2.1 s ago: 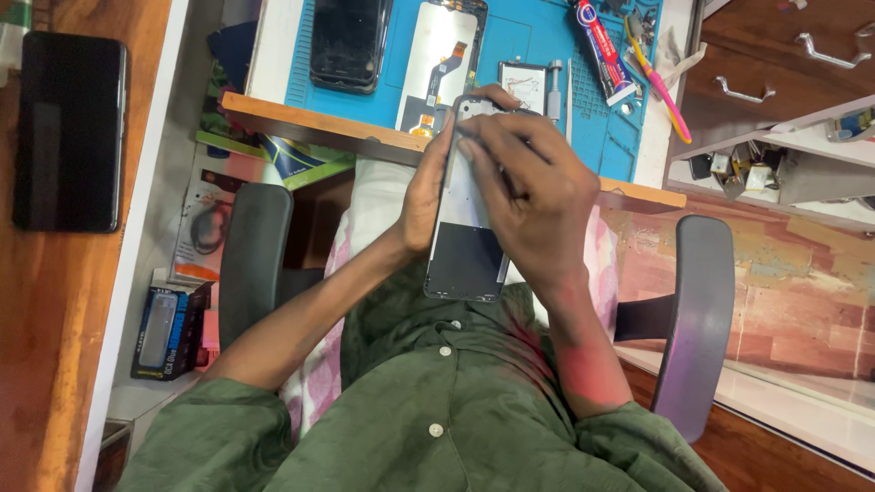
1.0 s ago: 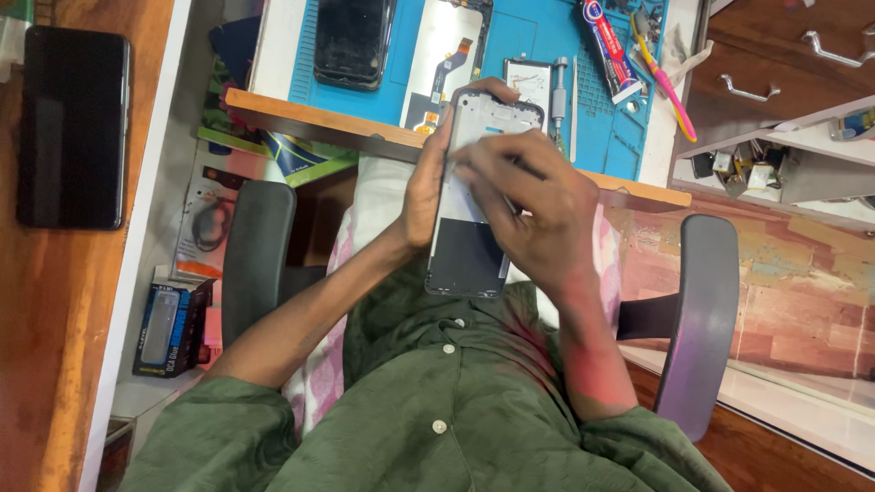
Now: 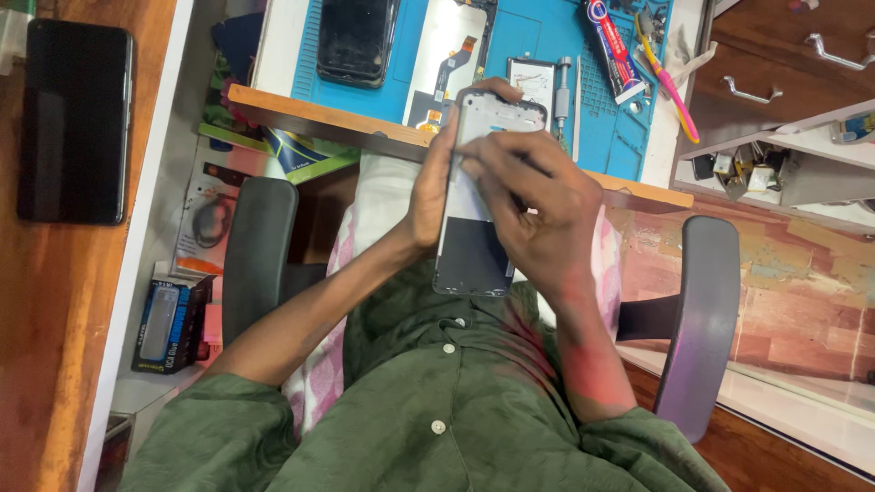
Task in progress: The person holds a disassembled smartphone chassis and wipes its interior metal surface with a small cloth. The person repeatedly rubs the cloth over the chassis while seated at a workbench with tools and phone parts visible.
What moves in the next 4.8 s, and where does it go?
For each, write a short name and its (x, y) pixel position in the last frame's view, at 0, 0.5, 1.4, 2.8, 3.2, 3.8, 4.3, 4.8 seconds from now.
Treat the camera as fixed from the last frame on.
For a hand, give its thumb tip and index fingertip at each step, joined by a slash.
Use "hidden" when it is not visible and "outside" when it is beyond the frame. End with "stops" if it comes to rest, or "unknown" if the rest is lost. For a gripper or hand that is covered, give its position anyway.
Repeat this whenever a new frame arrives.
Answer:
silver and black smartphone chassis: (489, 193) (489, 195) (481, 178) (458, 152) (479, 173) (485, 179) (485, 184) (478, 173)
small dark cloth piece: (462, 153) (467, 145) (448, 197) (508, 176) (472, 147) (464, 126) (465, 128) (449, 185)
left hand: (445, 104)/(504, 103) (449, 109)/(507, 98) (434, 92)/(493, 95) (409, 66)/(470, 46) (431, 97)/(494, 84) (438, 97)/(507, 117) (441, 109)/(504, 117) (437, 85)/(497, 88)
right hand: (474, 166)/(475, 144) (476, 158)/(481, 132) (458, 201)/(455, 184) (521, 174)/(501, 162) (485, 158)/(491, 134) (475, 140)/(481, 115) (473, 142)/(481, 117) (458, 201)/(456, 179)

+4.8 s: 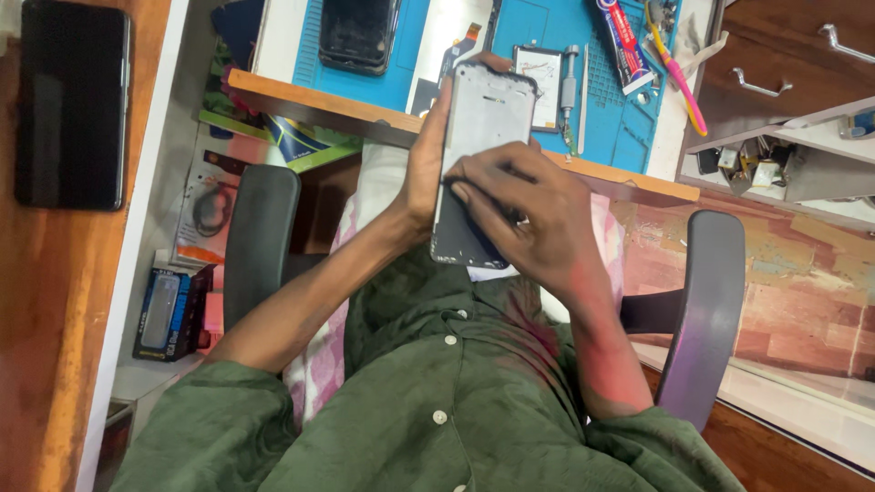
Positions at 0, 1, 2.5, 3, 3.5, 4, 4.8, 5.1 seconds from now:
small dark cloth piece: (453, 176) (464, 115) (466, 134) (462, 145) (459, 151) (447, 186) (447, 144) (447, 141)
left hand: (441, 74)/(503, 77) (443, 100)/(505, 90) (444, 99)/(512, 121) (455, 105)/(508, 75) (441, 86)/(505, 81) (438, 80)/(495, 86) (419, 73)/(486, 64) (408, 77)/(490, 60)
right hand: (462, 193)/(460, 170) (472, 130)/(479, 100) (478, 149)/(481, 120) (473, 165)/(473, 140) (473, 164)/(471, 136) (457, 190)/(452, 170) (455, 160)/(458, 135) (456, 155)/(460, 129)

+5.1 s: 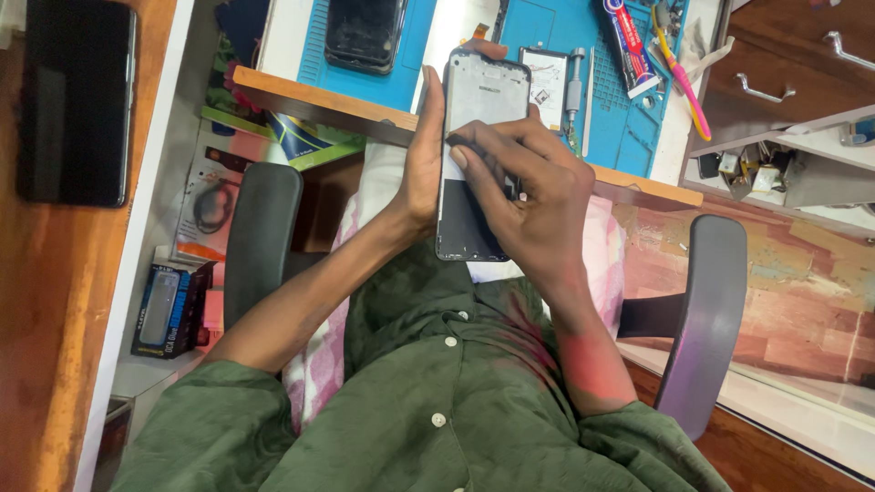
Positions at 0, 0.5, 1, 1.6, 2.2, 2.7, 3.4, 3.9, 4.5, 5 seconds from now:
silver and black smartphone chassis: (483, 157) (478, 157) (468, 151) (481, 165) (492, 179) (528, 227) (484, 155) stops
small dark cloth piece: (454, 139) (446, 179) (431, 224) (451, 149) (466, 162) (505, 223) (470, 132) (466, 136) (454, 131) (453, 136)
left hand: (416, 74)/(497, 58) (431, 67)/(492, 72) (418, 61)/(480, 58) (434, 73)/(496, 60) (449, 96)/(499, 90) (500, 143)/(550, 144) (442, 51)/(514, 43) (431, 45)/(504, 35) (437, 52)/(502, 47) (440, 48)/(500, 49)
right hand: (462, 153)/(467, 127) (455, 196)/(454, 176) (451, 238)/(441, 217) (460, 163)/(461, 137) (474, 177)/(476, 156) (512, 243)/(513, 222) (479, 149)/(482, 120) (473, 159)/(468, 135) (462, 152)/(463, 125) (464, 153)/(462, 128)

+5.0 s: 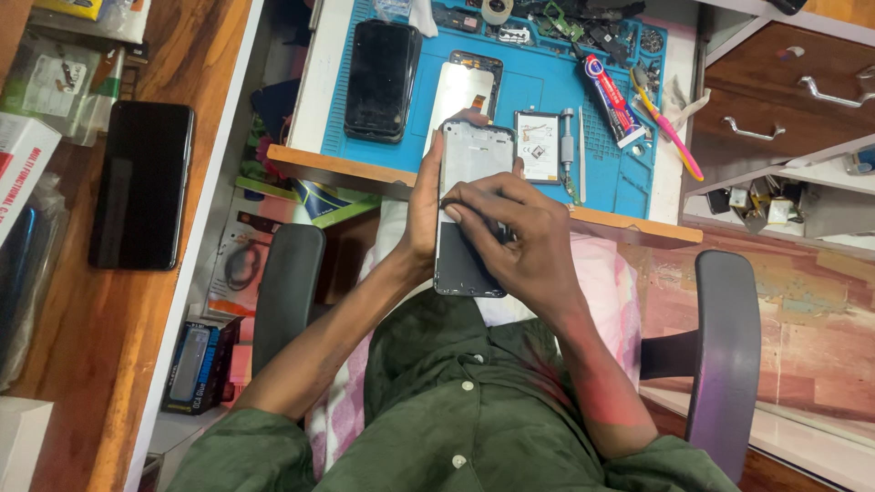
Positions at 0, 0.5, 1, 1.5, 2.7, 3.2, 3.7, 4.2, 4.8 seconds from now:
silver and black smartphone chassis: (474, 209) (465, 201) (473, 204) (470, 206) (468, 201) (464, 194) (460, 192) (463, 196) (464, 203)
small dark cloth piece: (447, 200) (436, 248) (444, 189) (441, 183) (440, 189) (436, 193) (447, 188) (436, 181) (435, 207)
left hand: (432, 130)/(482, 126) (418, 118)/(472, 119) (427, 127)/(483, 115) (420, 128)/(474, 124) (420, 125)/(470, 118) (420, 122)/(471, 117) (410, 116)/(469, 108) (415, 121)/(472, 118) (420, 129)/(468, 124)
right hand: (457, 212)/(454, 193) (450, 258)/(443, 238) (455, 199)/(453, 177) (451, 198)/(452, 177) (448, 202)/(447, 184) (449, 210)/(444, 191) (456, 204)/(450, 183) (446, 191)/(445, 168) (444, 215)/(441, 198)

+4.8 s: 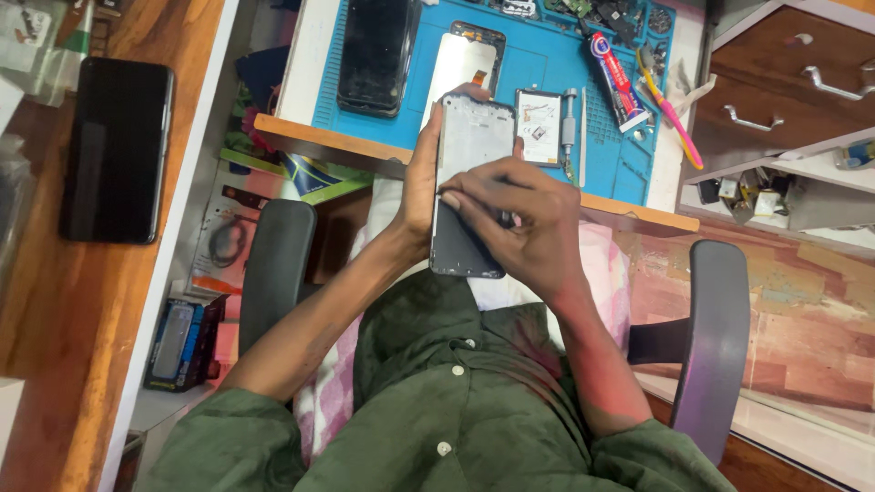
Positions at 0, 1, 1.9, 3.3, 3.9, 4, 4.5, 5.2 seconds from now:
small dark cloth piece: (444, 189) (442, 195) (457, 167) (439, 186) (435, 237) (439, 231) (453, 196) (456, 172)
right hand: (454, 198)/(452, 179) (452, 199)/(447, 178) (465, 181)/(465, 157) (452, 204)/(445, 182) (457, 237)/(442, 228) (462, 233)/(447, 220) (477, 213)/(454, 191) (467, 192)/(461, 168)

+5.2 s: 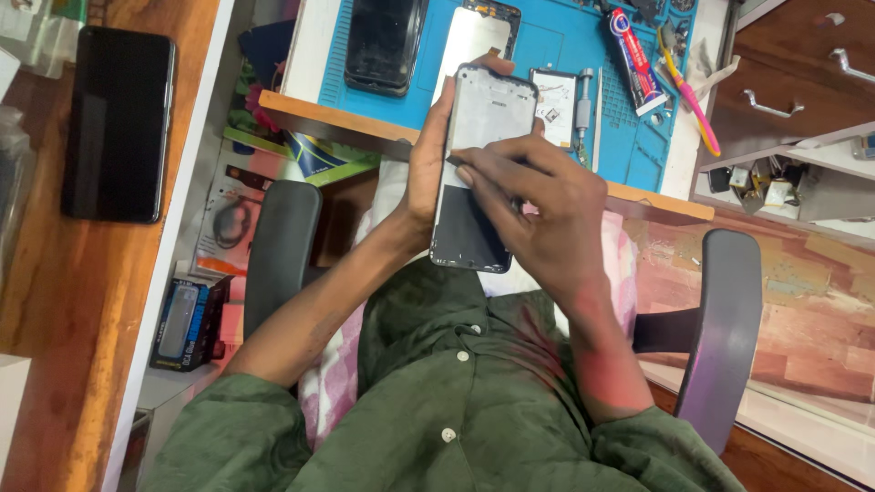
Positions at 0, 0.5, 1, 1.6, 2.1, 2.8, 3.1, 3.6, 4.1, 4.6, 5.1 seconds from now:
silver and black smartphone chassis: (484, 168) (478, 167) (471, 163) (469, 157) (465, 157) (458, 139) (460, 135) (467, 137) (463, 132) stops
small dark cloth piece: (457, 159) (442, 176) (437, 205) (435, 211) (434, 219) hidden hidden hidden hidden hidden hidden
left hand: (439, 85)/(499, 78) (433, 80)/(496, 73) (428, 75)/(492, 68) (422, 68)/(484, 65) (417, 71)/(481, 68) (395, 59)/(460, 36) (399, 57)/(460, 27) (428, 72)/(501, 87) (420, 78)/(487, 92) (411, 72)/(491, 85) (416, 71)/(503, 77)
right hand: (467, 179)/(461, 155) (452, 200)/(442, 176) (448, 220)/(443, 196) (446, 224)/(442, 199) (439, 231)/(442, 210) (741, 163)/(723, 169) (872, 228)/(861, 237) (507, 208)/(492, 188) (444, 219)/(454, 208) (642, 183)/(631, 196) (868, 227)/(845, 223)

